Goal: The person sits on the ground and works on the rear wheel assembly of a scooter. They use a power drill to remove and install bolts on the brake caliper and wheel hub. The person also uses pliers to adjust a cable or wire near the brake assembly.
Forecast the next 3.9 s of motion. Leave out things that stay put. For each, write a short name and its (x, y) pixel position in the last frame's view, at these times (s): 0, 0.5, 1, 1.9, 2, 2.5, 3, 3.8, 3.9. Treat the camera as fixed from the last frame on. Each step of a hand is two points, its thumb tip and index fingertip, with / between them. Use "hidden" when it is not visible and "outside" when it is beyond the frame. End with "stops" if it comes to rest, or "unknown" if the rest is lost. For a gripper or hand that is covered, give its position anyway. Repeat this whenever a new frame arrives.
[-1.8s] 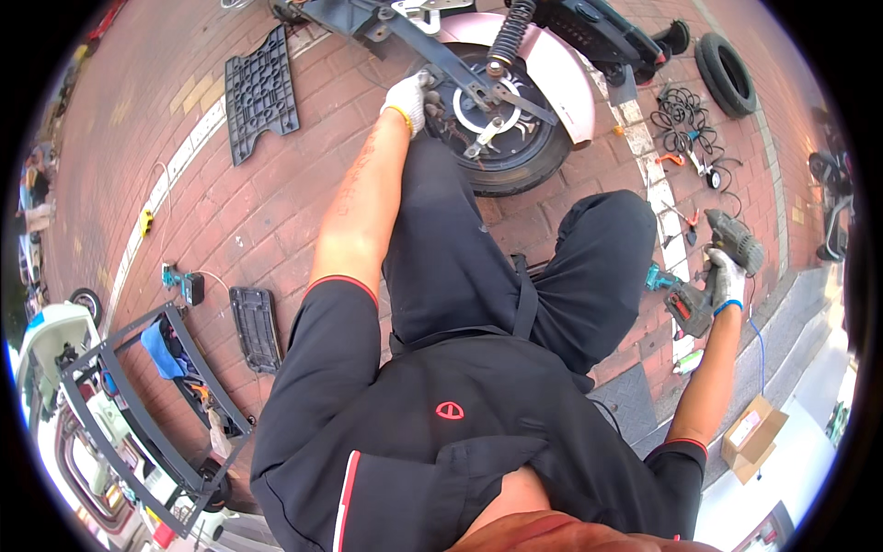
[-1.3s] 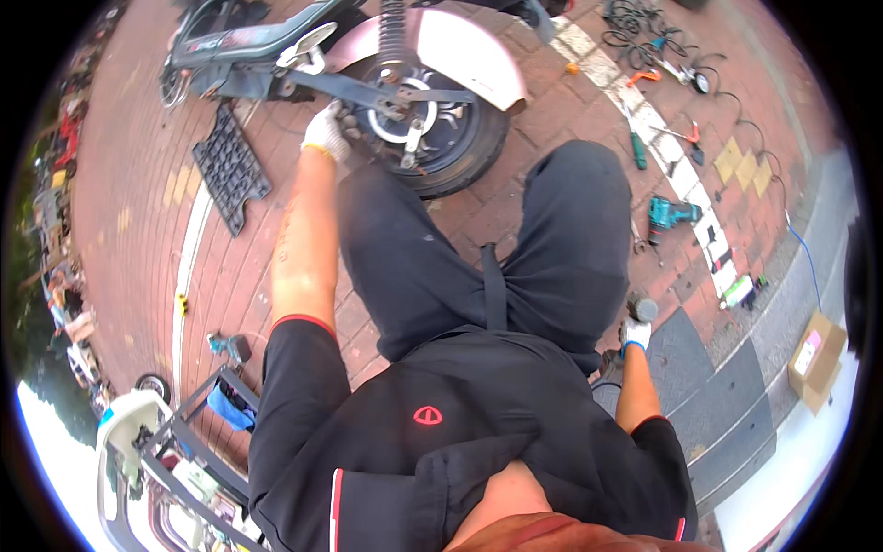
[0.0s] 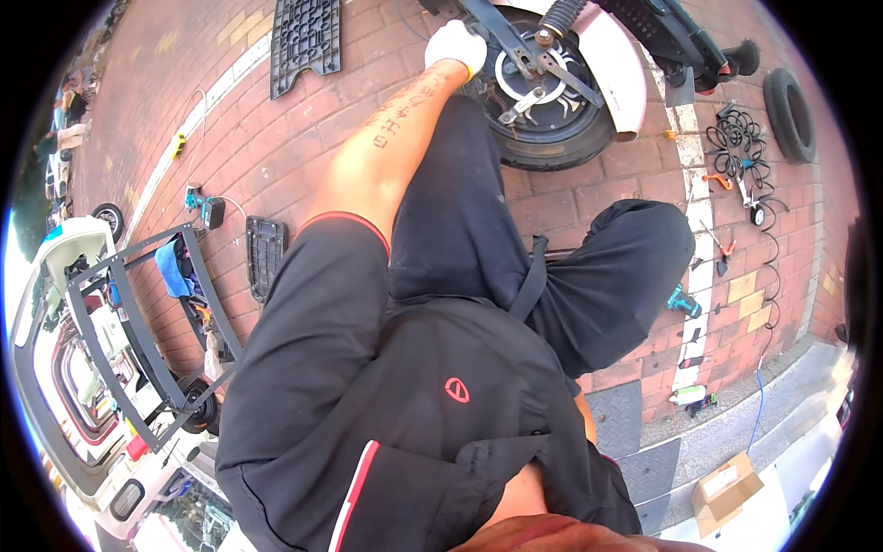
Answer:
left hand: (477, 35)/(463, 34) (472, 39)/(465, 34) (467, 26)/(463, 21) (481, 32)/(465, 28) (466, 26)/(452, 27) (418, 144)/(417, 148) (436, 112)/(431, 105) (457, 110)/(453, 106) (453, 118)/(448, 114)
right hand: (590, 345)/(594, 344) (599, 339)/(602, 339) (608, 334)/(611, 334) (699, 153)/(705, 139) (612, 122)/(618, 107) (558, 128)/(562, 106) (565, 137)/(562, 116) stops

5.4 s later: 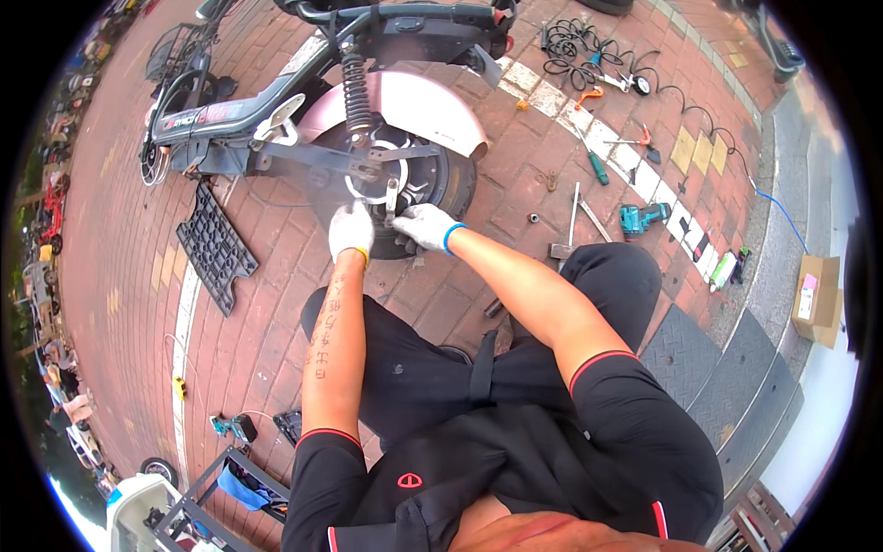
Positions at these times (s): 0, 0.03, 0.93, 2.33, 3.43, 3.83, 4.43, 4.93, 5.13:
left hand: (357, 201)/(355, 213) (359, 205)/(358, 217) (379, 204)/(385, 209) (387, 197)/(385, 204) (403, 206)/(405, 215) (408, 204)/(408, 204) (412, 201)/(405, 201) (398, 218)/(398, 220) (384, 206)/(385, 206)
right hand: (392, 226)/(395, 227) (393, 223)/(392, 229) (400, 221)/(404, 219) (404, 220)/(409, 214) (400, 219)/(405, 224) (414, 206)/(421, 201) (423, 193)/(422, 198) (431, 193)/(428, 192) (419, 190)/(416, 188)

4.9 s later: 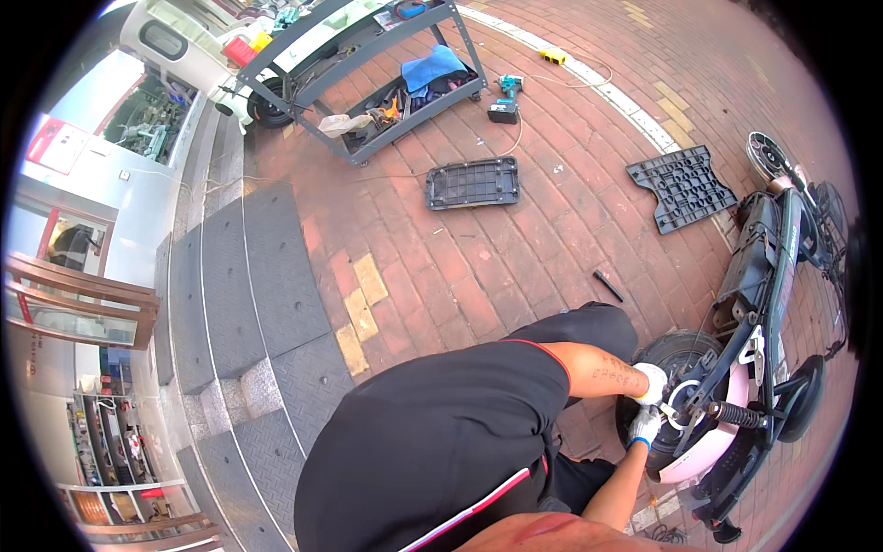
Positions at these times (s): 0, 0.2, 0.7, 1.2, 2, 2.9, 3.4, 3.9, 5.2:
T-handle socket wrench: hidden hidden hidden hidden hidden (346, 151) outside (431, 546) (427, 448)
left hand: (647, 396)/(644, 392) (663, 397)/(661, 394) (656, 363)/(659, 360) (379, 184)/(380, 189) (319, 111)/(320, 110) (348, 131)/(365, 122) outside (454, 377)/(456, 371) (453, 388)/(449, 378)
right hand: (638, 409)/(638, 405) (646, 403)/(647, 399) (641, 455)/(637, 457) outside (411, 548)/(410, 549) (331, 402)/(373, 407) outside (431, 537)/(433, 530) (420, 440)/(415, 442)

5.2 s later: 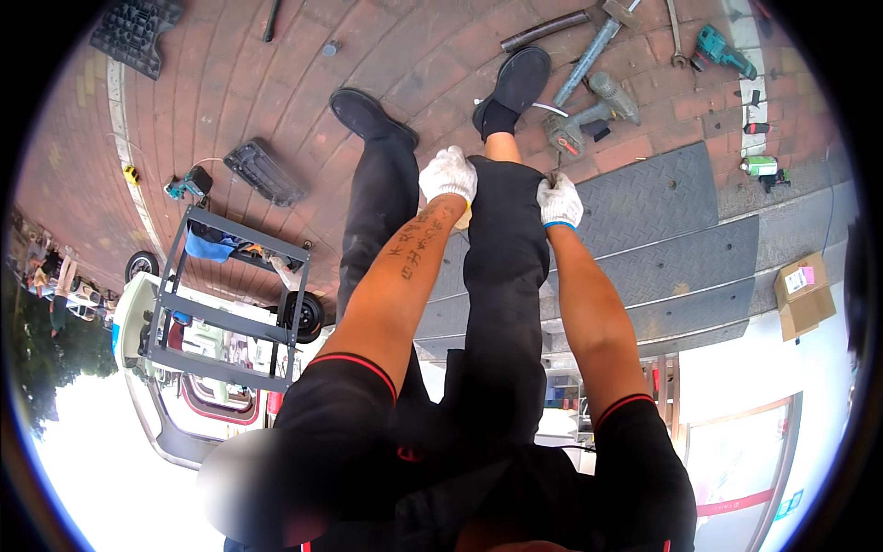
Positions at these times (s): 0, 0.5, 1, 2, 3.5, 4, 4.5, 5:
T-handle socket wrench: (557, 166) (560, 160) (579, 52) outside outside outside outside outside
left hand: (464, 157)/(456, 160) (458, 148)/(451, 149) (489, 46)/(490, 49) outside outside outside outside outside
right hand: (545, 178)/(551, 179) (553, 170)/(556, 172) (651, 118)/(629, 102) outside (560, 10)/outside (573, 7)/outside (567, 10)/outside (581, 7)/outside

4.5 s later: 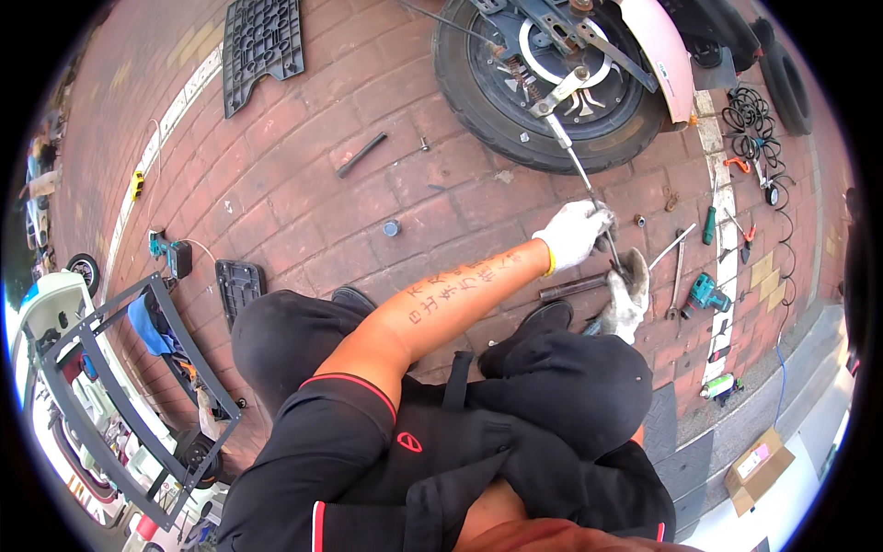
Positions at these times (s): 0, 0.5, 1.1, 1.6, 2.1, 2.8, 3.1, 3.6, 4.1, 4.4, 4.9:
T-handle socket wrench: (588, 189) (592, 192) (592, 190) (593, 186) (591, 216) (589, 190) (584, 187) (591, 184) (595, 188) (590, 186) (589, 177)
left hand: (609, 213)/(612, 227) (610, 211)/(611, 228) (610, 209)/(613, 225) (611, 206)/(616, 221) (605, 242)/(600, 250) (609, 207)/(606, 220) (606, 201)/(608, 216) (609, 193)/(614, 210) (609, 193)/(615, 211) (606, 189)/(611, 211) (601, 174)/(605, 195)
right hand: (616, 271)/(622, 252) (627, 269)/(627, 256) (618, 259)/(624, 243) (625, 262)/(618, 247) (599, 284)/(605, 272) (629, 257)/(611, 253) (614, 261)/(602, 254) (641, 266)/(605, 251) (646, 259)/(647, 251) (634, 262)/(595, 275) (624, 263)/(621, 248)

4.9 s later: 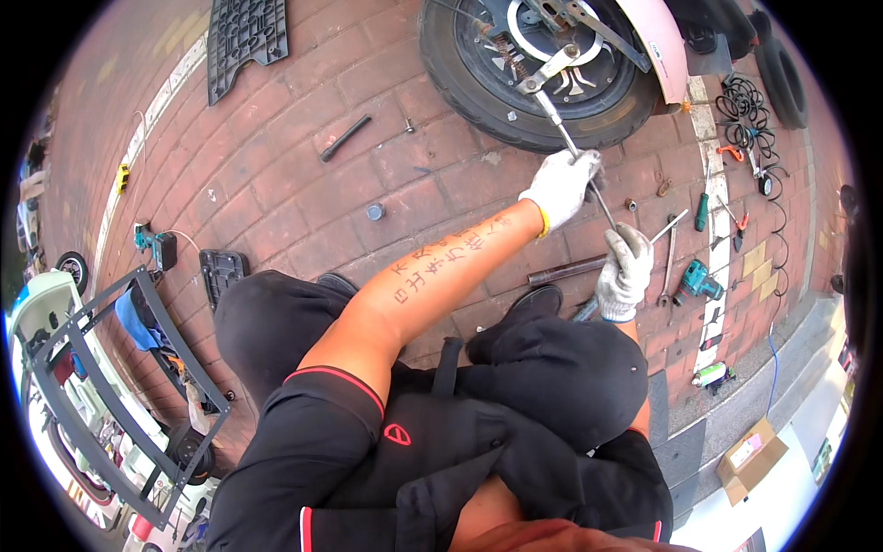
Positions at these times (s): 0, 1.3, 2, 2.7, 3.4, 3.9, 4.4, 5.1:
T-handle socket wrench: (578, 159) (535, 214) (496, 214) (493, 214) (493, 214) hidden hidden hidden
left hand: (591, 155)/(595, 177) (524, 206)/(524, 215) (540, 139)/(555, 130) (467, 204)/(459, 191) (390, 159)/(392, 143) (138, 213)/(144, 200) (54, 436)/(54, 430) (66, 446)/(63, 456)
right hand: (614, 246)/(611, 231) (583, 202)/(589, 192) (544, 214)/(544, 203) (442, 124)/(428, 91) (458, 122)/(439, 91) (464, 69)/(465, 54) (350, 41)/(352, 32) (364, 144)/(370, 139)

